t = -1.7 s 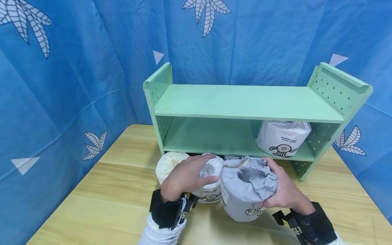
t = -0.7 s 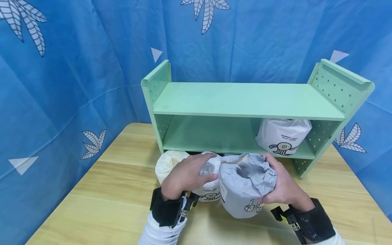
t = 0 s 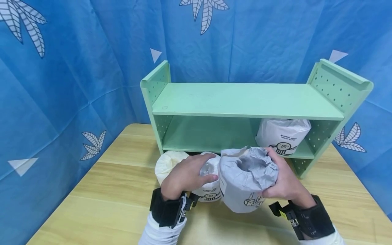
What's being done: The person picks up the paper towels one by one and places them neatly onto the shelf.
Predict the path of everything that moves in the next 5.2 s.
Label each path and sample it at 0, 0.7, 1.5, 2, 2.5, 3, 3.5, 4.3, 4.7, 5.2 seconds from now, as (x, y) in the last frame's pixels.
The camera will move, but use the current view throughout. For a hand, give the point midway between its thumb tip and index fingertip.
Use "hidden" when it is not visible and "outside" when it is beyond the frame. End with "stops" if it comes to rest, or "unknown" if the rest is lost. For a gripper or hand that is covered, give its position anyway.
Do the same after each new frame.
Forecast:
gray wrapped paper roll with cartoon: (247, 179) (249, 171) (250, 162) (250, 159) (250, 155) (251, 152) (251, 148) (250, 146) (250, 145) (249, 143)
right hand: (253, 174) (255, 165) (256, 158) (256, 153) (254, 147) (255, 145) (255, 144) (256, 140) (255, 139) (254, 136)

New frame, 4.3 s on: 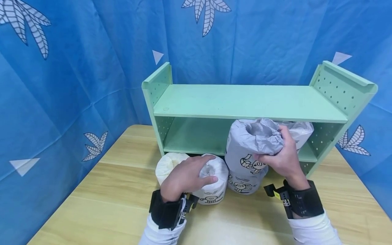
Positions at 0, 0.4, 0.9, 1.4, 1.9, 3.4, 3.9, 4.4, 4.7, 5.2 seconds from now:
gray wrapped paper roll with cartoon: (252, 148) (252, 147) (251, 145) (251, 144) (249, 143) (245, 139) stops
right hand: (258, 142) (257, 141) (256, 138) (254, 137) (252, 136) (247, 132) stops

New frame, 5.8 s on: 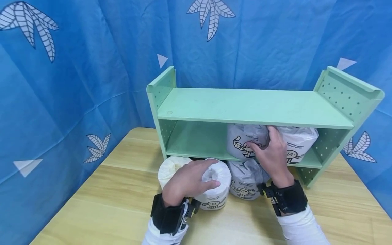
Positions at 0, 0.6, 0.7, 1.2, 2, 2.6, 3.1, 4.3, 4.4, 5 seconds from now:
cream wrapped paper roll with colorful label: (175, 174) (175, 174) (175, 174) (175, 174) (175, 174) (175, 174) (175, 174) (179, 182) stops
left hand: (214, 172) (212, 167) (208, 165) (195, 155) (160, 142) (155, 157) (160, 165) (166, 172) (167, 173) (170, 173)
right hand: (252, 135) (258, 136) (258, 137) (258, 140) (262, 144) (263, 145) (258, 148) (252, 153) stops

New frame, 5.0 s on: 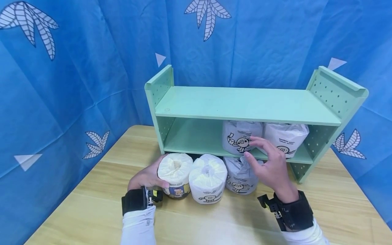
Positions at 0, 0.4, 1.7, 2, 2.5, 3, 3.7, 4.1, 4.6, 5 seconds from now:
cream wrapped paper roll with colorful label: (175, 176) (176, 176) (173, 178) (172, 178) (171, 176) (171, 174) (172, 167) (170, 164) (170, 161) (171, 158)
left hand: (167, 168) (166, 170) (164, 170) (163, 171) (162, 170) (161, 170) (162, 164) (160, 161) (159, 157) (159, 155)

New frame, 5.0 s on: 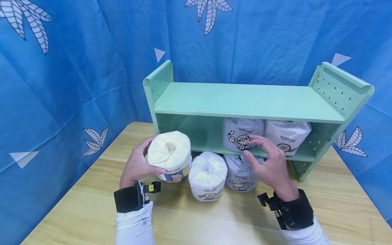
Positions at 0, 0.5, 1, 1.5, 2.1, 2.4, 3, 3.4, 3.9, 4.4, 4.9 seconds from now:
cream wrapped paper roll with colorful label: (170, 157) (171, 155) (173, 151) (174, 146) (178, 144) (182, 142) (190, 139) (194, 139) (199, 138) (203, 136) (206, 136)
left hand: (159, 153) (160, 151) (161, 146) (163, 142) (167, 139) (172, 137) (180, 134) (184, 132) (190, 128) (194, 126) (197, 123)
right hand: (244, 149) (244, 149) (245, 149) (245, 149) (245, 148) (247, 148) (256, 143) (261, 142) (269, 140) (276, 138) (285, 137)

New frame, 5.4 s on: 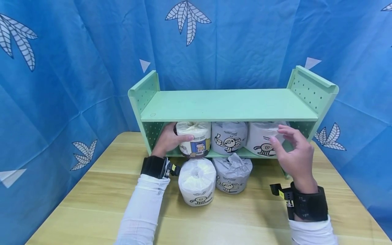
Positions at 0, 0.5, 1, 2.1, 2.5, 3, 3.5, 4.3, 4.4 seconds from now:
left hand: (186, 127) (186, 127) (187, 125) (188, 125) (189, 125) (184, 124) (180, 126) (168, 131) (160, 130)
right hand: (272, 135) (278, 134) (284, 132) (302, 130) (300, 130) (291, 131) (272, 141) (248, 168) (246, 171)

